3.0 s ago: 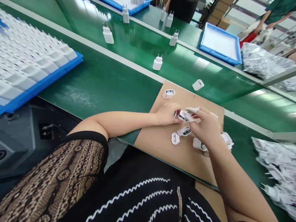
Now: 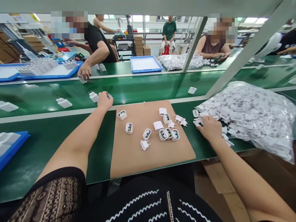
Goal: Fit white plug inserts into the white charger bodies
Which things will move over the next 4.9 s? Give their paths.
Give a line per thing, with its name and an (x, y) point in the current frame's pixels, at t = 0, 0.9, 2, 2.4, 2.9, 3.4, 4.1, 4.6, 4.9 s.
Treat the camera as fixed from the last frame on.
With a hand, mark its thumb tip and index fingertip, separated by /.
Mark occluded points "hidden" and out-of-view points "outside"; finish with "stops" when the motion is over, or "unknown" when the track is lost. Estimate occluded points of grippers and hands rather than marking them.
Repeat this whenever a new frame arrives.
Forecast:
white charger body: (109, 96) (148, 122) (144, 120) (146, 121) (145, 121) (145, 119) (145, 122) (146, 122) (147, 120)
bunch of white plug inserts: (200, 121) hidden (179, 110) (166, 115) (150, 119) (150, 114) (147, 117) stops
left hand: (111, 100)/(108, 95) (145, 126)/(149, 116) (146, 122)/(145, 118) (147, 124)/(146, 119) (148, 122)/(149, 115) (145, 118)/(143, 113) (148, 123)/(146, 121) (147, 123)/(146, 120) (148, 123)/(145, 117)

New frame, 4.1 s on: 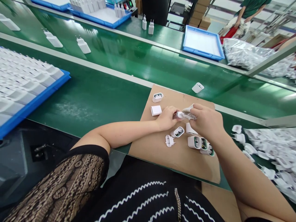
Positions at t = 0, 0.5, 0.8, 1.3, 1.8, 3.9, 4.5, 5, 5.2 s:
white charger body: (178, 115) (179, 116) (180, 114) (175, 112) (184, 111) (162, 75) stops
white charger body: (198, 88) (198, 88) (198, 88) (198, 88) (198, 88) hidden (185, 111) (184, 116) (184, 116)
bunch of white plug inserts: (187, 113) (186, 114) (185, 114) (189, 115) (205, 119) (221, 122) (215, 123) (205, 122) (198, 117)
left hand: (182, 118)/(180, 115) (182, 118)/(181, 114) (182, 119)/(180, 110) (178, 117)/(176, 116) (195, 121)/(190, 119) (173, 64)/(167, 62) (181, 114)/(188, 110) (183, 121)/(183, 114) (183, 121)/(183, 115)
right hand: (192, 117)/(186, 114) (191, 116)/(186, 116) (189, 117)/(186, 118) (190, 113)/(187, 108) (196, 124)/(198, 110) (220, 123)/(215, 112) (212, 125)/(209, 114) (201, 121)/(201, 117) (199, 119)/(197, 109)

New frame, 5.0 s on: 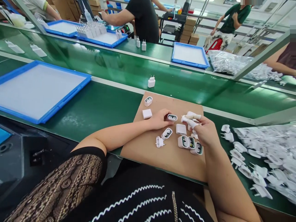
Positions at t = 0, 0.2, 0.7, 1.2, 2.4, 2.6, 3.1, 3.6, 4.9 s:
white charger body: (172, 118) (173, 118) (171, 118) (172, 118) (173, 118) (171, 117) (170, 82) (154, 81) (154, 81)
white charger body: hidden hidden hidden hidden hidden (190, 116) (190, 116) (190, 116) (178, 113)
bunch of white plug inserts: (190, 121) (184, 118) (176, 116) (176, 117) (176, 117) hidden hidden hidden hidden
bunch of white plug inserts: hidden hidden hidden hidden hidden hidden (221, 127) (248, 136) (200, 110)
left hand: (172, 123)/(173, 117) (173, 123)/(173, 118) (174, 123)/(172, 119) (173, 121)/(172, 119) (172, 121)/(169, 117) (172, 121)/(168, 121) (173, 87)/(170, 87) (187, 105)/(200, 95) (179, 115)/(180, 107)
right hand: (186, 120)/(186, 117) (184, 119)/(182, 110) (182, 118)/(175, 116) (179, 119)/(174, 118) (177, 119)/(171, 114) (194, 118)/(193, 109) (218, 127)/(220, 124) (255, 126)/(244, 123) (198, 109)/(197, 104)

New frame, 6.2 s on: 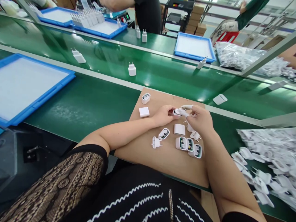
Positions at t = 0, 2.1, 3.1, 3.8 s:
white charger body: (176, 113) (148, 77) stops
white charger body: (220, 99) (194, 90) (181, 111) (180, 111)
bunch of white plug inserts: (183, 112) (210, 100) (192, 109) (187, 110)
left hand: (180, 117)/(179, 112) (190, 94)/(192, 88) (181, 116)/(183, 111) (182, 116)/(182, 111)
right hand: (187, 115)/(182, 109) (212, 95)/(209, 95) (191, 112)/(188, 103) (190, 115)/(182, 107)

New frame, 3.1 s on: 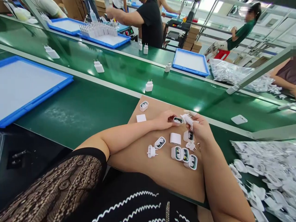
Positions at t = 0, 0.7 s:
right hand: (186, 121)/(184, 113) (186, 124)/(178, 117)

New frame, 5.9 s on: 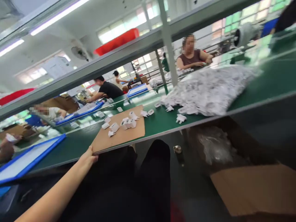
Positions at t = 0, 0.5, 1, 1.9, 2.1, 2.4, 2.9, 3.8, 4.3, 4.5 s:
white charger body: hidden (88, 108) (106, 111) (117, 115) (109, 112) (111, 111) (121, 116) (112, 113) (123, 116) (121, 117)
bunch of white plug inserts: hidden hidden (148, 108) (122, 107) (118, 110) (120, 110) (125, 106) (116, 108) (120, 109) (122, 110)

